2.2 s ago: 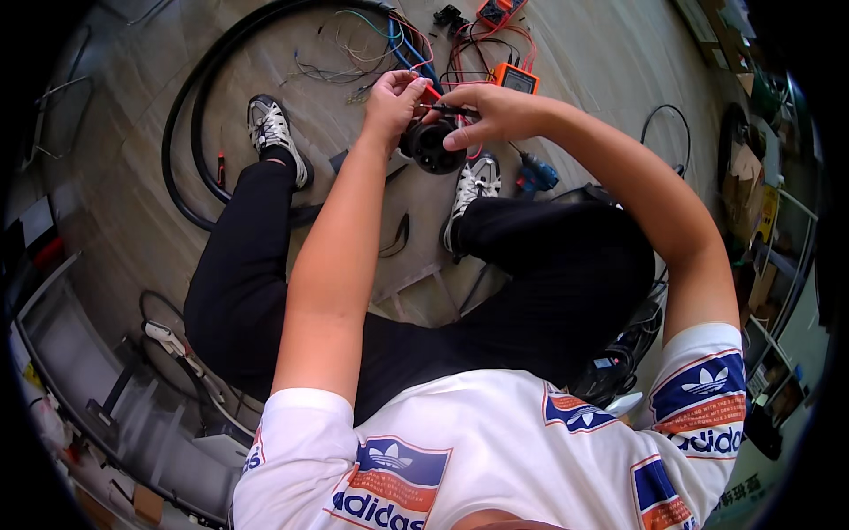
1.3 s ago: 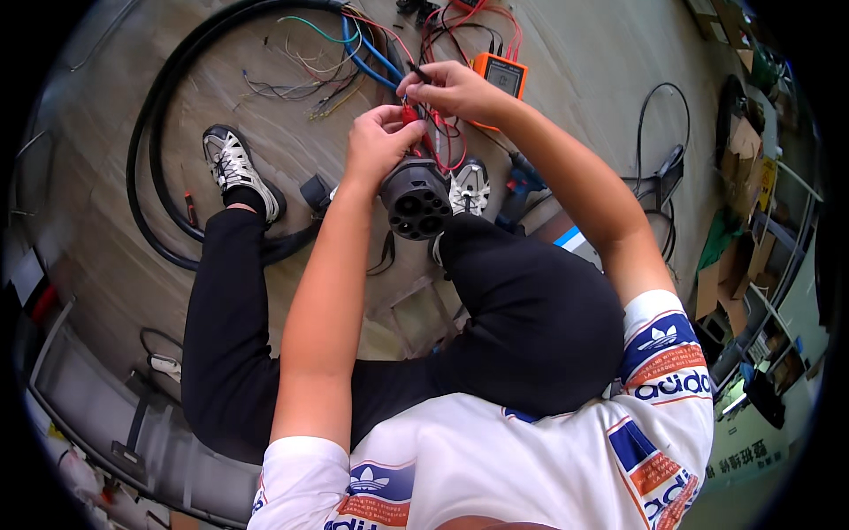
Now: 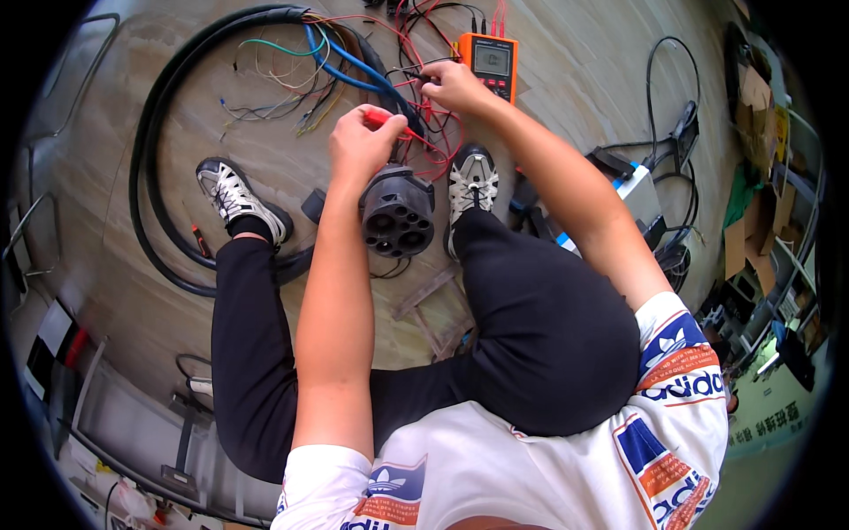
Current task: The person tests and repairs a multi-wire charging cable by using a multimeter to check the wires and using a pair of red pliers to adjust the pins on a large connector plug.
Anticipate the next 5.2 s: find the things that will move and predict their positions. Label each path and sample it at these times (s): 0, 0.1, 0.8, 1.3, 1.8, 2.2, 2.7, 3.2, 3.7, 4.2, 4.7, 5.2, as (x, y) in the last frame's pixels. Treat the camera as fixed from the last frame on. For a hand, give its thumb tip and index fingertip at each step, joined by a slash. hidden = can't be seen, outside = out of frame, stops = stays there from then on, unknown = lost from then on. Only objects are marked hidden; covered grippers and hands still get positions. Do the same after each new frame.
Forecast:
black and white charging connector plug: (397, 213) (393, 212) (377, 210) (386, 219) (390, 219) (388, 219) (387, 223) (383, 221) (380, 221) (376, 219) (365, 211) (362, 211)
red plier-style test clip: (382, 121) (377, 119) (376, 114) (345, 88) (345, 88) (345, 88) (345, 88) (345, 88) (345, 88) (345, 88) (345, 88) (357, 93)
black multimeter probe: (422, 77) (429, 69) (451, 104) (415, 86) (437, 65) (505, 77) (419, 53) stops
left hand: (398, 120)/(386, 123) (393, 114)/(384, 117) (368, 111)/(362, 108) (373, 116)/(375, 120) (378, 116)/(380, 120) (385, 116)/(385, 120) (385, 117)/(384, 124) (376, 117)/(377, 120) (373, 119)/(368, 117) (373, 116)/(364, 115) (368, 111)/(365, 113) (368, 111)/(365, 113)
right hand: (423, 83)/(420, 80) (426, 77)/(429, 69) (466, 100)/(453, 92) (399, 96)/(406, 84) (430, 68)/(425, 63) (501, 59)/(480, 45) (429, 71)/(416, 56) (431, 96)/(429, 89) (414, 145)/(419, 141) (397, 136)/(406, 116) (410, 116)/(406, 110) (408, 114)/(407, 107)

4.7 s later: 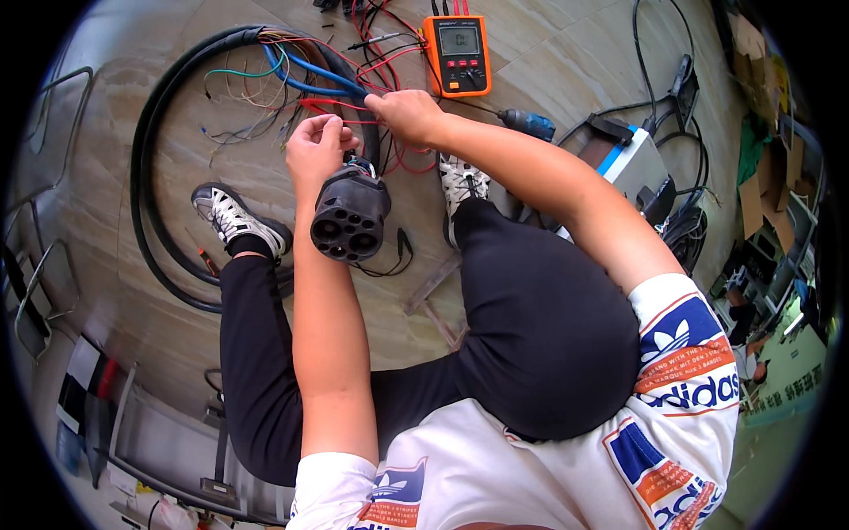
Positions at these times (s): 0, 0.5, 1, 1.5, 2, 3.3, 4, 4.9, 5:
black and white charging connector plug: (350, 216) (346, 216) (337, 207) (299, 209) (325, 174) (404, 176) (402, 157) (389, 195) (382, 190)
red plier-style test clip: (313, 103) (318, 102) (359, 122) (457, 148) (378, 416) (411, 258) (420, 394) (377, 229) (369, 219)
left hand: (336, 116)/(335, 118) (334, 116)/(334, 119) (334, 112)/(344, 127) (313, 116)/(329, 142) (320, 109)/(333, 129) (358, 174)/(378, 148) (356, 163)/(370, 135) (349, 200)/(356, 199) (394, 207)/(388, 209)
right hand: (385, 112)/(379, 106) (380, 110)/(379, 103) (414, 152)/(424, 157) (474, 149)/(518, 171) (561, 194)/(532, 180) (427, 178)/(426, 166) (450, 288)/(447, 299) (371, 190)/(359, 170) (367, 183)/(357, 163)

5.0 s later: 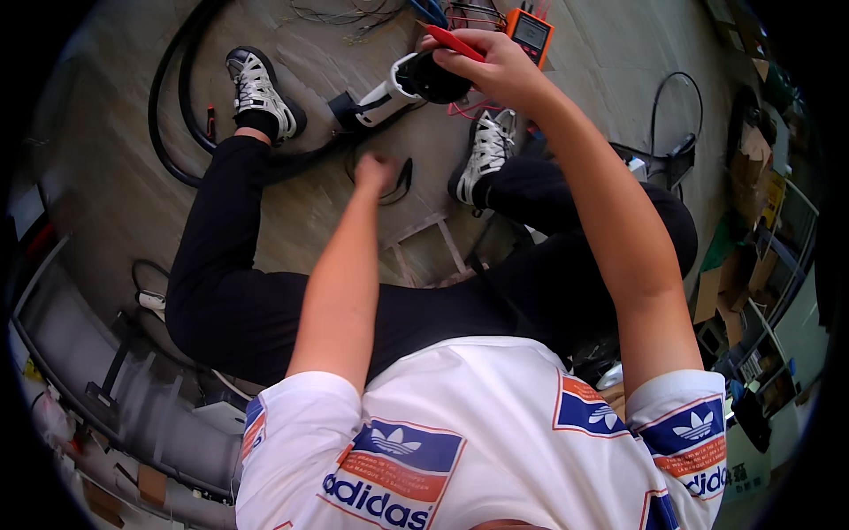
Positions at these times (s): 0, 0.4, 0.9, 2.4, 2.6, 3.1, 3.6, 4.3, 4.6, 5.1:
black and white charging connector plug: (434, 76) (428, 61) (421, 48) (423, 74) (425, 75) (422, 75) stops
red plier-style test clip: (455, 44) (455, 25) (440, 6) (437, 36) (440, 36) (437, 36) stops
black plier-style test clip: (405, 175) (407, 174) (350, 160) (490, 143) (496, 143) (511, 137) (507, 132) (497, 129) (504, 132) (512, 131)
left hand: (389, 156)/(379, 158) (404, 185)/(397, 179) (351, 177)/(338, 159) (399, 126)/(380, 115) (400, 123)/(383, 109) (404, 122)/(385, 116) (406, 121)/(386, 113) stops
right hand: (430, 57)/(422, 48) (433, 36)/(422, 36) (420, 18)/(416, 20) (420, 51)/(415, 52) stops

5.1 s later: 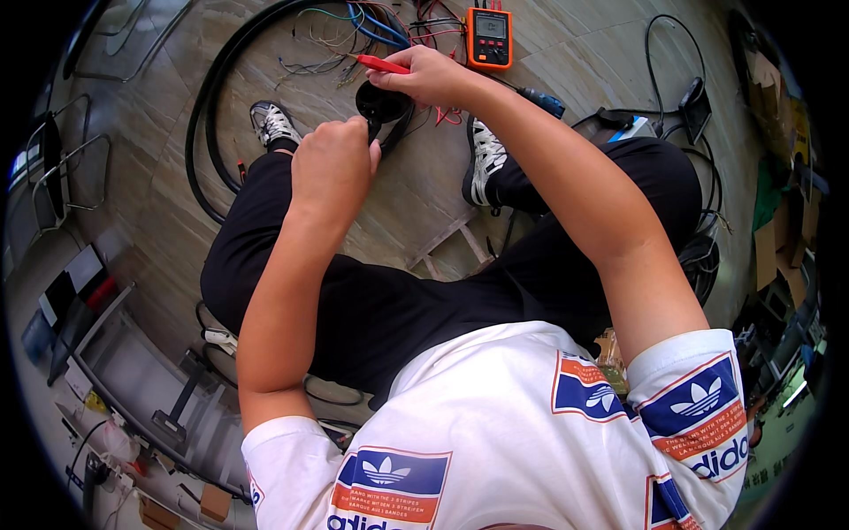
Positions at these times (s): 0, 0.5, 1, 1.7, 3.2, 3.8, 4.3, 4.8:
black and white charging connector plug: (382, 101) (383, 101) (382, 101) (410, 107) (384, 114) (390, 114) stops
red plier-style test clip: (383, 65) (383, 66) (383, 66) (406, 67) (428, 57) (482, 1) outside outside
black plier-style test clip: (373, 129) (378, 125) (369, 132) (412, 151) (361, 161) (369, 165) stops
left hand: (372, 144)/(355, 138) (377, 140)/(358, 135) (394, 139)/(352, 102) (385, 79)/(394, 81) stops
right hand: (368, 81)/(372, 82) (368, 83)/(372, 82) (368, 82)/(371, 82) (395, 81)/(394, 88) (412, 71)/(427, 69) (465, 13)/(472, 11) outside outside

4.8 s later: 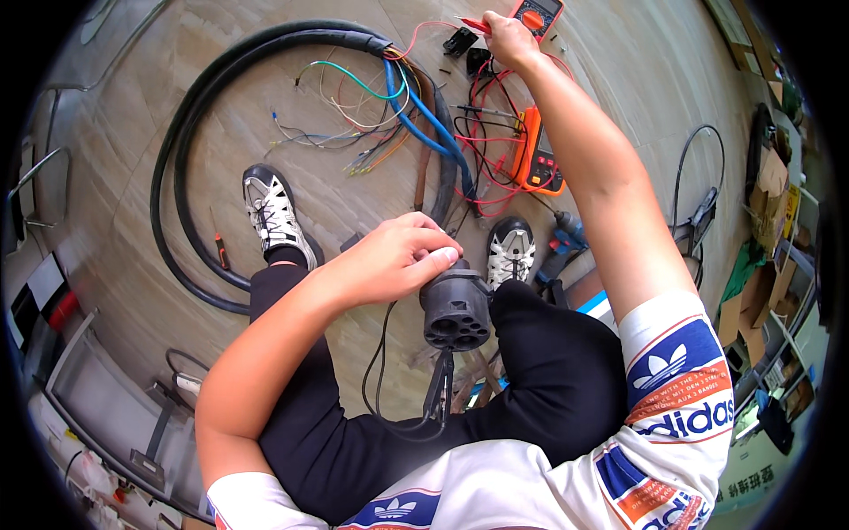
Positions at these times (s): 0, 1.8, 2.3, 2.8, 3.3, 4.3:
red plier-style test clip: (478, 25) (403, 262) (390, 266) (387, 272) (388, 269) (395, 269)
thin white wire with yellow tip: (354, 122) (354, 122) (354, 122) (349, 99) (327, 112) (315, 105)
left hand: (448, 256)/(455, 253) (386, 163)/(391, 134) (387, 156)/(386, 128) (375, 91)/(370, 87) (338, 105)/(339, 108) (320, 96)/(355, 89)
right hand: (484, 30)/(490, 23) (423, 267)/(409, 283) (415, 274)/(403, 290) stops

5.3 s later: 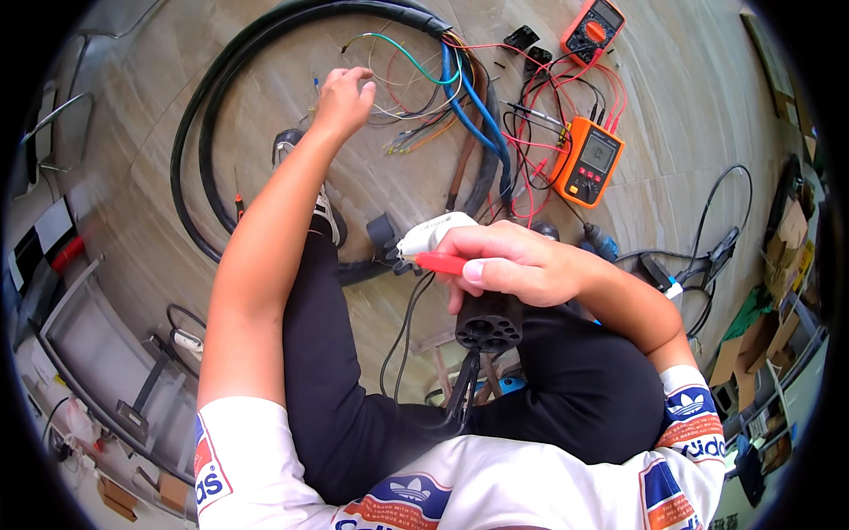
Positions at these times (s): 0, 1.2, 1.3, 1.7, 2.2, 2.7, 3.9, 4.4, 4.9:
black plier-style test clip: (464, 384) (472, 373) (472, 373) (474, 375) (479, 375) (478, 377) (484, 382) (479, 385) (475, 387)
thin white wire with yellow tip: (370, 79) (398, 79) (399, 77) (405, 58) (397, 59) (408, 71) (416, 63) (391, 89) (386, 88)
left hand: (366, 86)/(368, 66) (397, 103)/(400, 101) (399, 100)/(403, 97) (407, 35)/(418, 33) (409, 38)/(409, 40) (411, 34)/(419, 26) (439, 38)/(395, 32) (378, 111)/(374, 70) (364, 61)/(344, 71)
right hand: (468, 270)/(447, 279) (461, 262)/(456, 277) (461, 263)/(456, 278) (457, 262)/(452, 279) (454, 264)/(450, 283) (455, 265)/(456, 283) (460, 271)/(461, 290) stops

